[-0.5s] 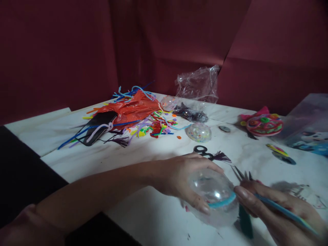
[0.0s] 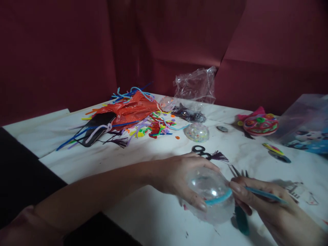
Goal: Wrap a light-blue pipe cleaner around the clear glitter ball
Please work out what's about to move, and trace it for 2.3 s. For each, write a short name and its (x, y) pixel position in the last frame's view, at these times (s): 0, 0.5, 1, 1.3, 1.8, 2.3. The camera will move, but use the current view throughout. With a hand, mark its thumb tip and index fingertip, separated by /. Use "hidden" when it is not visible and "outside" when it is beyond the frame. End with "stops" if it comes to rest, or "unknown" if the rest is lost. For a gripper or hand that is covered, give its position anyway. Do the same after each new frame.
clear plastic glitter ball: (210, 194) (210, 194) (210, 198) (210, 199) (211, 199) (217, 199)
light-blue pipe cleaner: (229, 193) (229, 192) (230, 198) (229, 201) (227, 201) (230, 204)
left hand: (210, 219)/(222, 176) (206, 219)/(219, 173) (204, 232)/(217, 169) (204, 240)/(214, 174) (214, 227)/(223, 188) outside/(228, 174)
right hand: (235, 183)/(245, 206) (232, 178)/(243, 200) (231, 185)/(234, 204) (238, 190)/(233, 207) (218, 182)/(225, 197) (233, 194)/(229, 185)

